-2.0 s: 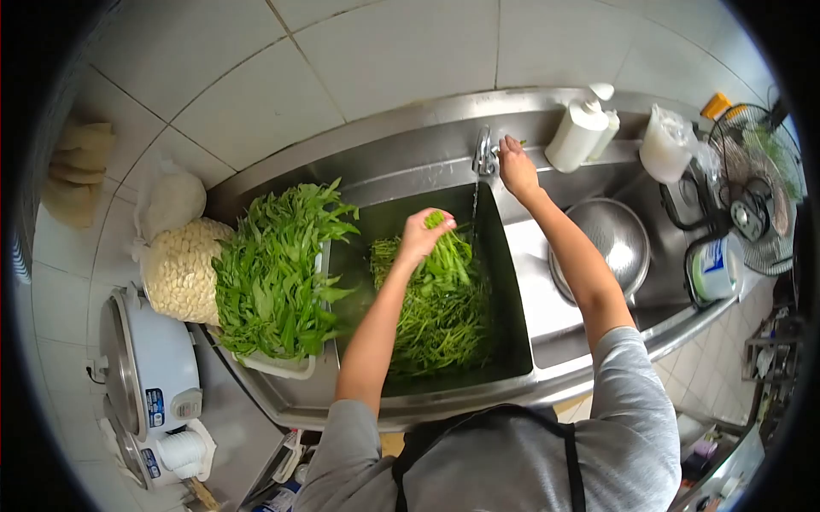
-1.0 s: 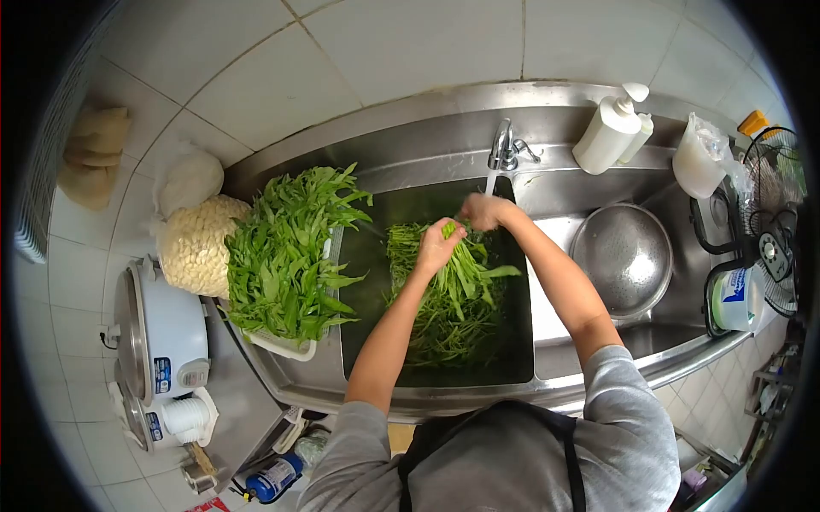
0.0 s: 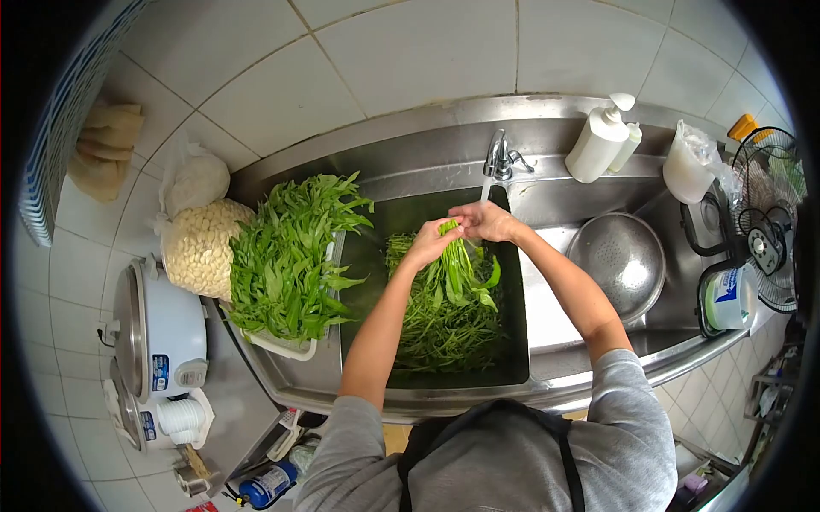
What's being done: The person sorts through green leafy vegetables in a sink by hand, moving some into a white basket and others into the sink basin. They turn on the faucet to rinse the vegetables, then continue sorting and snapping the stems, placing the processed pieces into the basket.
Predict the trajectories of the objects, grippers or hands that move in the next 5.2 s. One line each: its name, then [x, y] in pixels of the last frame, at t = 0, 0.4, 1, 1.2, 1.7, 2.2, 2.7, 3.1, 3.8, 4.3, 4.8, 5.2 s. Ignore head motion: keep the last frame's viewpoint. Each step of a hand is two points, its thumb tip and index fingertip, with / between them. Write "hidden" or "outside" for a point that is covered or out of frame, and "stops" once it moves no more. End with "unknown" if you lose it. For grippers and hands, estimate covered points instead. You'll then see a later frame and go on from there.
bunch of water spinach: [457, 265] [454, 253] [482, 228] [458, 206] [446, 218] [455, 251] [465, 246] [488, 244] [487, 256] [493, 231] [420, 238] [416, 257]
left hand: [464, 227]/[464, 218] [467, 207]/[466, 200] [470, 172]/[460, 175] [423, 206]/[427, 209] [441, 212]/[451, 212] [442, 224]/[436, 223] [487, 238]/[487, 230] [499, 216]/[493, 210] [503, 238]/[499, 233] [503, 213]/[500, 209] [407, 215]/[401, 213] [397, 213]/[383, 211]
right hand: [461, 230]/[448, 209] [479, 206]/[481, 197] [497, 224]/[490, 229] [463, 200]/[483, 192] [464, 241]/[473, 213] [471, 224]/[460, 217] [489, 213]/[482, 211] [518, 164]/[513, 157] [522, 152]/[519, 143] [525, 156]/[528, 154] [507, 246]/[502, 232] [386, 273]/[397, 215]

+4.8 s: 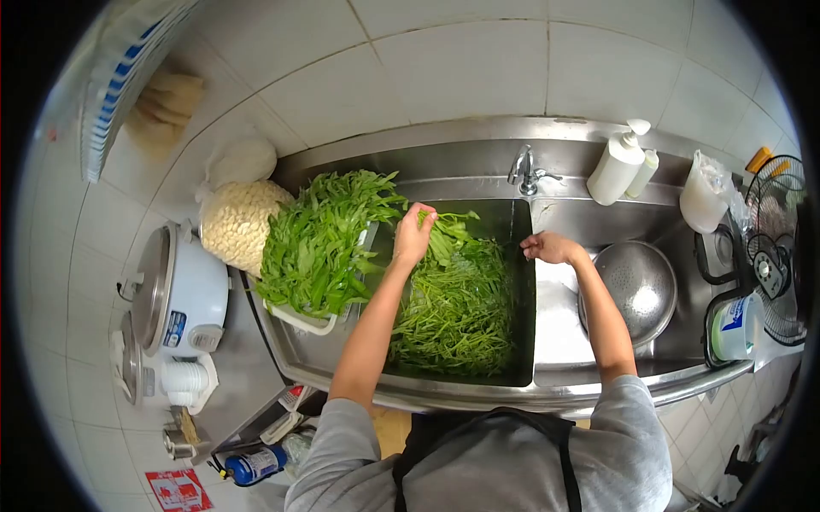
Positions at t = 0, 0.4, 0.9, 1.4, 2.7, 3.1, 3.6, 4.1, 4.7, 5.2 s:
bunch of water spinach: [446, 233] [440, 246] [423, 280] [350, 278] hidden hidden hidden hidden hidden hidden
left hand: [437, 211]/[431, 209] [429, 205]/[417, 203] [424, 223]/[417, 218] [297, 250]/[313, 240] [309, 282]/[279, 256] [292, 298]/[272, 254] [431, 313]/[435, 282] [472, 302]/[486, 284] [418, 298]/[411, 299] [449, 328]/[439, 324]
right hand: [524, 251]/[521, 240] [412, 258]/[428, 206] [410, 263]/[400, 256] [344, 283]/[323, 242] [423, 279]/[425, 263] [443, 249]/[422, 238] [444, 281]/[452, 278] [474, 262]/[474, 282] [479, 291]/[483, 286] [442, 273]/[439, 269]

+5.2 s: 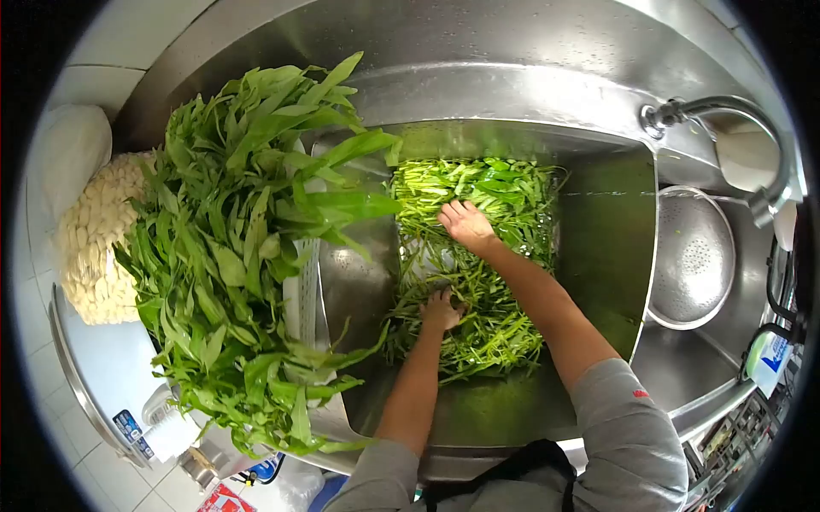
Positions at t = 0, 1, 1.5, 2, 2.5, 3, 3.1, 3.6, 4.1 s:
bunch of water spinach: [512, 192] [512, 192] [511, 176] [587, 203] [617, 303] [650, 296] [649, 292] [639, 315] [628, 343]
left hand: [465, 300]/[446, 286] [467, 301]/[448, 285] [462, 266]/[445, 242] [609, 277]/[607, 251] [590, 398]/[586, 367] [531, 368]/[545, 324] [557, 395]/[572, 360] [595, 458]/[604, 419] [582, 487]/[578, 446]
right hand: [452, 222]/[446, 214] [449, 219]/[444, 206] [505, 182]/[501, 164] [599, 205]/[596, 193] [624, 417]/[630, 356] [694, 393]/[688, 395] [702, 376]/[692, 377] [715, 411]/[684, 395] [644, 486]/[626, 439]

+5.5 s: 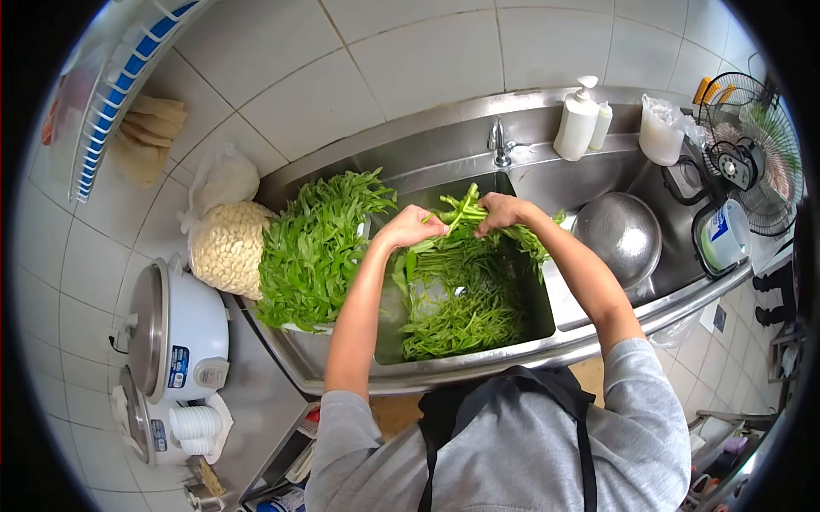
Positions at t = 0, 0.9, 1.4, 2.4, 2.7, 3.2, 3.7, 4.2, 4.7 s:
bunch of water spinach: [500, 223] [514, 230] [489, 221] [495, 222] [499, 221] [491, 225] [495, 228] [513, 230] [515, 235]
left hand: [448, 230]/[441, 230] [410, 205]/[406, 203] [489, 233]/[478, 226] [471, 238]/[468, 237] [455, 238]/[458, 242] [462, 223]/[466, 223] [462, 218]/[460, 225] [483, 246]/[475, 246] [476, 246]/[473, 248]
right hand: [480, 233]/[485, 218] [491, 226]/[497, 221] [475, 182]/[472, 191] [488, 180]/[498, 187] [481, 182]/[483, 193] [464, 193]/[478, 206] [469, 206]/[478, 212] [506, 188]/[510, 199] [506, 195]/[511, 211]

